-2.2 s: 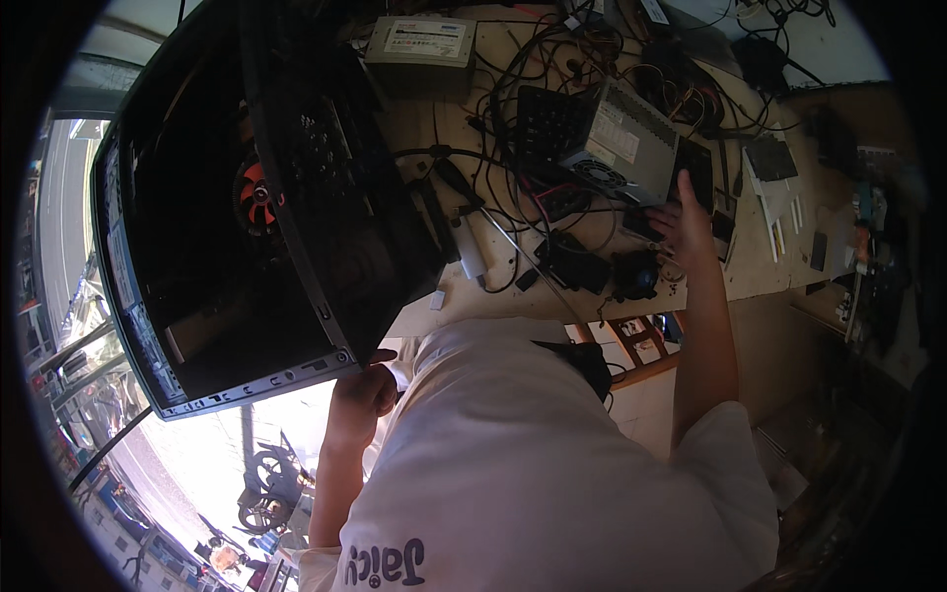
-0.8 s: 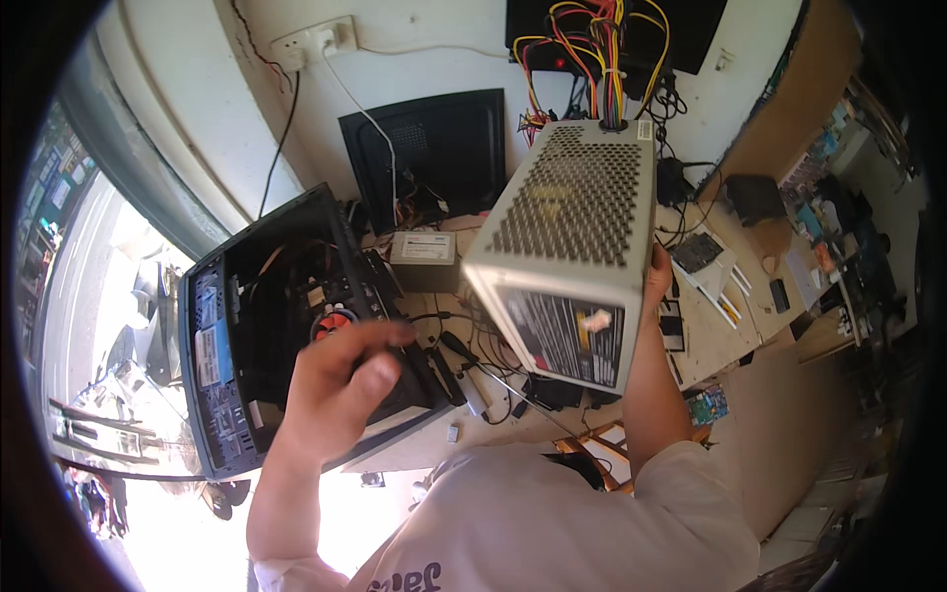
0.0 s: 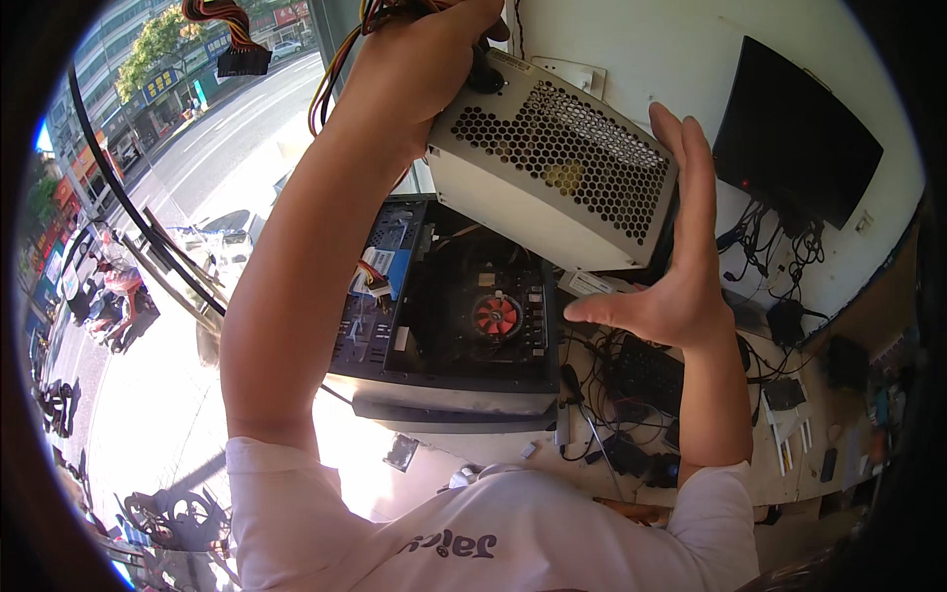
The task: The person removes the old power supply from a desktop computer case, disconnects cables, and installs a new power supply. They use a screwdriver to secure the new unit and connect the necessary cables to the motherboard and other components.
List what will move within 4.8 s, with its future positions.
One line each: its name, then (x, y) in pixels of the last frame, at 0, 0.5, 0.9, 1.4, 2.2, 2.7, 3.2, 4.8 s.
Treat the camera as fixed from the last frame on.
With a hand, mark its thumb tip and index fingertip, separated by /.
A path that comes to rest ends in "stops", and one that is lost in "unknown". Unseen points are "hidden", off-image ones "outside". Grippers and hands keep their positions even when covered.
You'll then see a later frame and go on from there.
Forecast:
grey power supply with coloured cables: (555, 170) (566, 139) (534, 194) (353, 347) (477, 322) (485, 353) (498, 376) (487, 361)
left hand: (482, 1)/(488, 35) (336, 117)/(320, 119) (176, 218)/(171, 222) (236, 404)/(243, 347) (380, 346)/(357, 341) (442, 359)/(422, 364) (460, 376)/(436, 399) (375, 448)/(381, 458)
right hand: (587, 307)/(702, 117) (627, 216)/(680, 42) (606, 248)/(613, 65) (572, 345)/(495, 215) (487, 346)/(453, 272) (479, 379)/(470, 339) (559, 381)/(543, 383) (402, 390)/(406, 376)

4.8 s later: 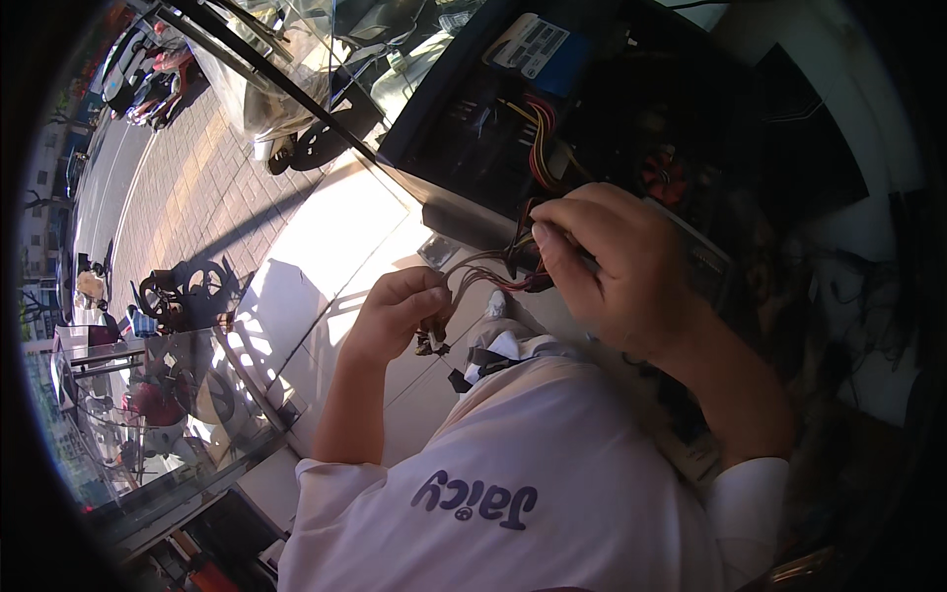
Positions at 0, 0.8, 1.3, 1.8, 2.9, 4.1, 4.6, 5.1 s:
long screwdriver with black handle: (680, 333) (680, 333) (680, 333) (680, 333) (680, 333) (666, 325) (778, 421) (816, 402)
short yellow and black adapter cable: (431, 334) (451, 340) (431, 369) (330, 381) (749, 348) stops
left hand: (442, 288)/(443, 303) (469, 303)/(470, 277) (457, 330)/(440, 326) (370, 314)/(348, 336) (534, 363)/(565, 363) (557, 327)/(556, 338) (640, 328)/(653, 325) (666, 322)/(671, 317)
right hand: (533, 237)/(547, 218) (498, 275)/(480, 287) (486, 307)/(485, 289) (547, 302)/(550, 292) (730, 371)/(740, 363) (642, 345)/(641, 346) (808, 446)/(790, 425) (801, 446)/(791, 431)

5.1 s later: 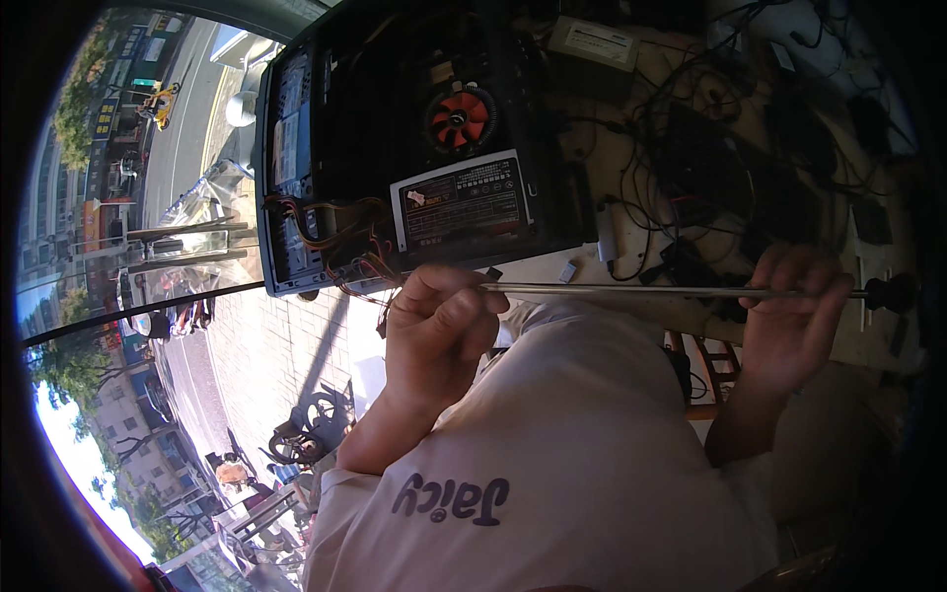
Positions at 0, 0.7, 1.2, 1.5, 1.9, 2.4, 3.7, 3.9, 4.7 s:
grey power supply with coloured cables: (462, 204) (462, 204) (462, 204) (451, 216) (421, 234) (409, 248) (421, 243) stops
long screwdriver with black handle: (695, 292) (764, 199) (762, 203) (737, 184) (739, 124) (733, 71) (749, 44) (737, 74) (749, 52)
left hand: (456, 292)/(464, 282) (484, 277)/(493, 271) (504, 274)/(509, 266) (388, 209)/(376, 217) (396, 199)/(389, 223) (380, 204)/(373, 226) (369, 199)/(379, 221) stops
right hand: (845, 292)/(809, 282) (810, 263)/(785, 256) (795, 257)/(765, 251) (803, 235)/(781, 221) (771, 201)/(745, 192) (767, 182)/(740, 177) (768, 122)/(737, 113) (763, 83)/(732, 80) (740, 97)/(715, 95)

